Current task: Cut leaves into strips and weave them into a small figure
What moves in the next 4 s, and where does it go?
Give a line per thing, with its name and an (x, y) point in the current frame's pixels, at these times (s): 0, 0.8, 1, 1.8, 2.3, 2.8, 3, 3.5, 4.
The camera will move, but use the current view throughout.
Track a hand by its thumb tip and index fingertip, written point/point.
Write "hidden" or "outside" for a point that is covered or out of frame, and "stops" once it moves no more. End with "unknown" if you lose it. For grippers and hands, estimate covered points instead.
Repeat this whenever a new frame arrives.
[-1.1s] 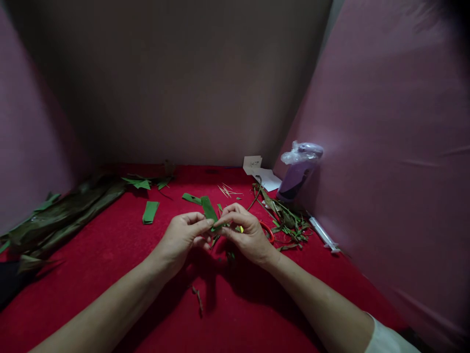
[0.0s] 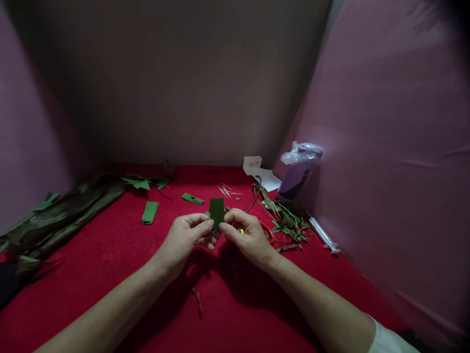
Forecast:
left hand: (219, 222)/(220, 229) (218, 222)/(220, 230) (219, 223)/(222, 231) (221, 223)/(222, 229) (217, 218)/(218, 224) (217, 218)/(219, 220) (217, 218)/(217, 216) stops
right hand: (222, 225)/(225, 232) (222, 225)/(225, 232) (221, 226)/(225, 232) (221, 225)/(226, 232) (217, 225)/(220, 227) (221, 223)/(225, 229) (221, 226)/(227, 232) (227, 219)/(230, 220) (230, 219)/(233, 219)

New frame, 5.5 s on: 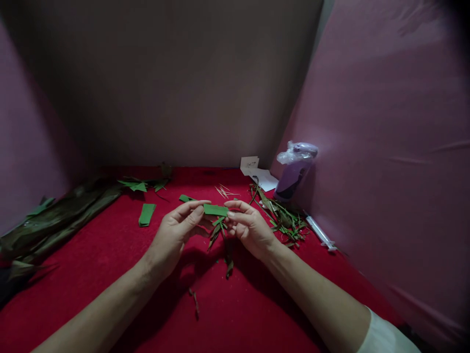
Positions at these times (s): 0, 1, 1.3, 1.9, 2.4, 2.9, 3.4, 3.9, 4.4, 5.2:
folded green leaf strip: (215, 210) (215, 213) (215, 213) (216, 222) (215, 236) (210, 226) (215, 230) stops
left hand: (203, 207)/(210, 203) (210, 216)/(208, 210) (203, 211)/(209, 219) (213, 224)/(212, 222) (217, 228)/(208, 226) (211, 218)/(208, 221) (217, 226)/(214, 225) (216, 226)/(214, 228) stops
right hand: (229, 215)/(228, 205) (225, 222)/(221, 213) (225, 223)/(220, 214) (224, 227)/(218, 217) (220, 228)/(215, 221) (221, 216)/(216, 227) (215, 222)/(222, 229) (215, 225)/(223, 230) (216, 223)/(224, 230) (212, 228)/(222, 233)

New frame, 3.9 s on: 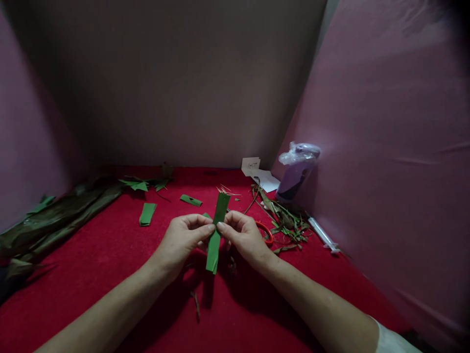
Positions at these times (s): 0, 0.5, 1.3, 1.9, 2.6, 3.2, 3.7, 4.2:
left hand: (218, 226)/(216, 228) (220, 226)/(216, 230) (217, 225)/(215, 229) (223, 229)/(219, 231) (211, 236)/(213, 236) (211, 231)/(213, 228) (207, 231)/(211, 228) (207, 236)/(216, 236)
right hand: (217, 224)/(225, 230) (218, 223)/(227, 230) (214, 228)/(224, 233) (222, 221)/(224, 222) (219, 229)/(216, 223) (222, 229)/(216, 231) (222, 231)/(212, 230) (216, 237)/(216, 237)

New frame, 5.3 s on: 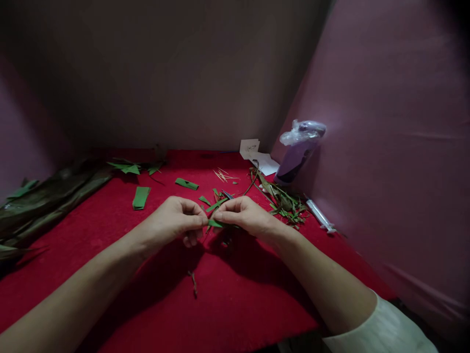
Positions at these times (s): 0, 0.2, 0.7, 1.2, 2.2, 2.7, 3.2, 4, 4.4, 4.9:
left hand: (212, 220)/(207, 225) (207, 220)/(203, 226) (209, 222)/(204, 227) (209, 219)/(201, 231) (206, 220)/(207, 226) (209, 217)/(210, 222) (213, 209)/(211, 214) (218, 215)/(219, 212) (213, 213)/(213, 207) (213, 211)/(208, 203)
right hand: (213, 217)/(216, 224) (213, 220)/(213, 225) (214, 222)/(214, 224) (218, 222)/(219, 223) (213, 218)/(210, 218) (216, 217)/(214, 218) (212, 211)/(211, 212) (216, 207)/(216, 210) (222, 195)/(217, 209) (220, 196)/(214, 213)

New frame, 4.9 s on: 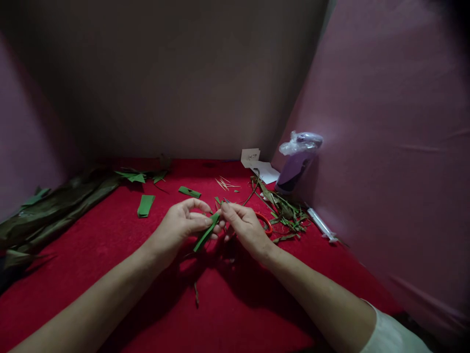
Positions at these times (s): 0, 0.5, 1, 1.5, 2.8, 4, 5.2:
folded green leaf strip: (208, 231) (216, 216) (213, 215) (215, 214) (210, 230) (201, 219) (210, 224)
scissors with red and yellow handles: (251, 219) (251, 219) (251, 219) (251, 219) (251, 219) (231, 211) (229, 233)
left hand: (215, 220)/(211, 211) (210, 220)/(215, 218) (214, 221)/(219, 211) (210, 221)/(218, 221) (219, 220)/(215, 219) (202, 208)/(198, 206) (209, 212)/(209, 212)
right hand: (222, 205)/(217, 221) (216, 218)/(216, 220) (220, 216)/(220, 218) (218, 217)/(219, 209) (220, 217)/(221, 224) (222, 222)/(224, 202) (211, 254)/(221, 224)

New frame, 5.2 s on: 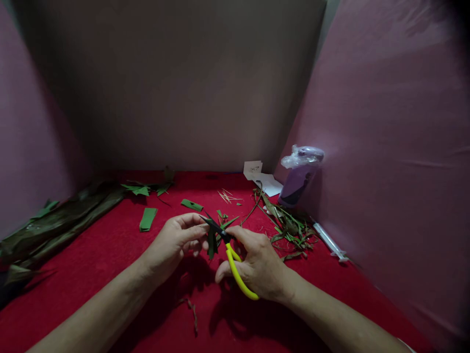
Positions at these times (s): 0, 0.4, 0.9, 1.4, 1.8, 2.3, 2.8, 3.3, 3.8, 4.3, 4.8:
folded green leaf strip: (211, 240) (213, 241) (214, 240) (215, 240) (215, 240) (215, 241) (217, 242) (214, 234) (220, 227) (219, 230) (224, 227)
scissors with red and yellow handles: (231, 251) (231, 251) (231, 251) (231, 251) (231, 251) (234, 245) (251, 224) (251, 221) (251, 221) (251, 221) hidden
left hand: (211, 228)/(211, 227) (211, 228)/(209, 229) (212, 226)/(209, 226) (211, 225)/(209, 227) (212, 225)/(208, 226) (212, 224)/(211, 227) (213, 225)/(213, 226) (216, 226)/(220, 225) (214, 231)/(216, 229) (213, 225)/(216, 236) (217, 231)/(212, 234)
right hand: (212, 274)/(223, 241) (212, 270)/(223, 243) (212, 272)/(223, 245) (213, 268)/(224, 247) (214, 267)/(224, 244) (222, 252)/(228, 237) (242, 226)/(238, 224) (229, 243)/(229, 242) (241, 233)/(237, 231) (240, 230)/(239, 225) (238, 234)/(236, 214)

